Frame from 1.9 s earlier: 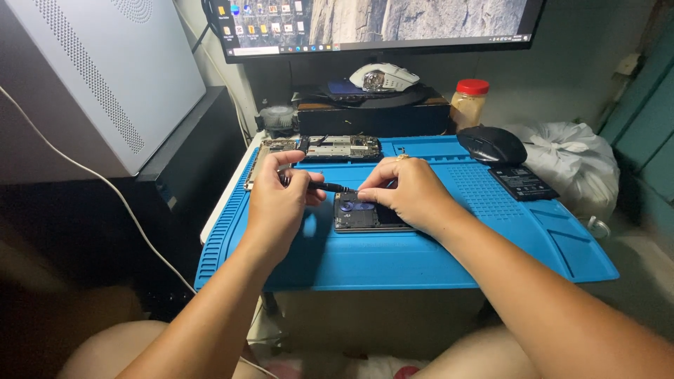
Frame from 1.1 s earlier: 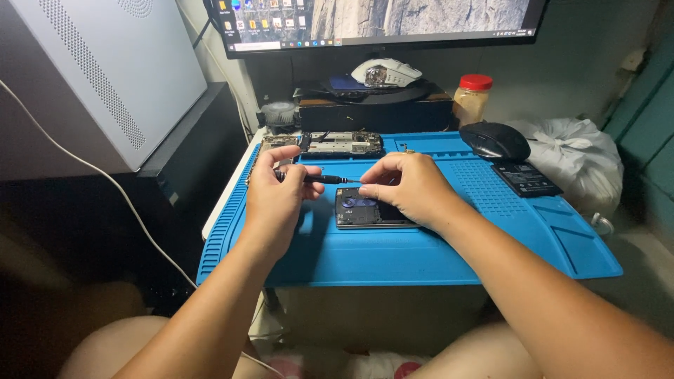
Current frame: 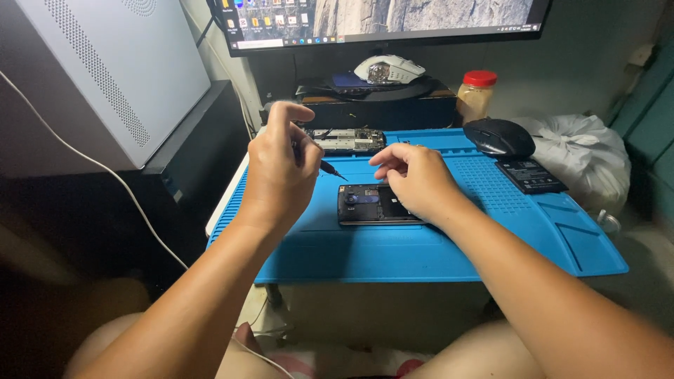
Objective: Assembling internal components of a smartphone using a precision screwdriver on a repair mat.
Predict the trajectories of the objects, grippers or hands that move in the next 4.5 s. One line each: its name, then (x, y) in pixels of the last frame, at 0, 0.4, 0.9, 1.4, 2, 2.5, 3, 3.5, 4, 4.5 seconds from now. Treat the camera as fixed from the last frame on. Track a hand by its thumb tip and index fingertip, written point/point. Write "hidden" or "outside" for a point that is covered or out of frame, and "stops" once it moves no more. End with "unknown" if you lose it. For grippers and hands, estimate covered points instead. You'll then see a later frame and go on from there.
black precision screwdriver: (321, 164) (335, 161) (360, 165) (372, 160) (376, 161) (377, 163) (376, 168) (375, 168) (360, 159) (286, 164)
left hand: (306, 144)/(306, 116) (321, 142)/(325, 113) (346, 139)/(360, 113) (372, 122)/(387, 121) (381, 129)/(391, 129) (381, 130)/(389, 132) (379, 137)/(389, 136) (372, 135)/(384, 128) (348, 132)/(366, 117) (269, 154)/(272, 139)

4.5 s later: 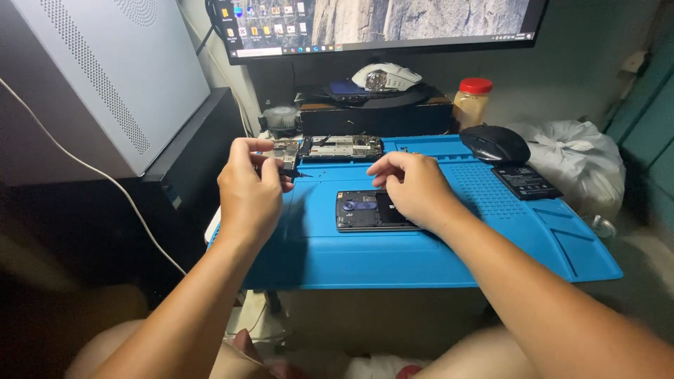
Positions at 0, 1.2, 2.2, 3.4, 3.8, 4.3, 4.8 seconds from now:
black precision screwdriver: (284, 172) (322, 180) (321, 182) (323, 185) (310, 175) (349, 170) (368, 181)
left hand: (267, 162)/(271, 147) (306, 173)/(304, 156) (302, 176)/(301, 159) (303, 176)/(302, 160) (288, 163)/(289, 148) (340, 137)/(350, 124) (364, 142)/(379, 127)
right hand: (393, 179)/(371, 175) (365, 187)/(363, 184) (364, 191)/(363, 188) (365, 193)/(363, 189) (379, 188)/(363, 171) (390, 185)/(368, 171) (388, 184)/(372, 175)

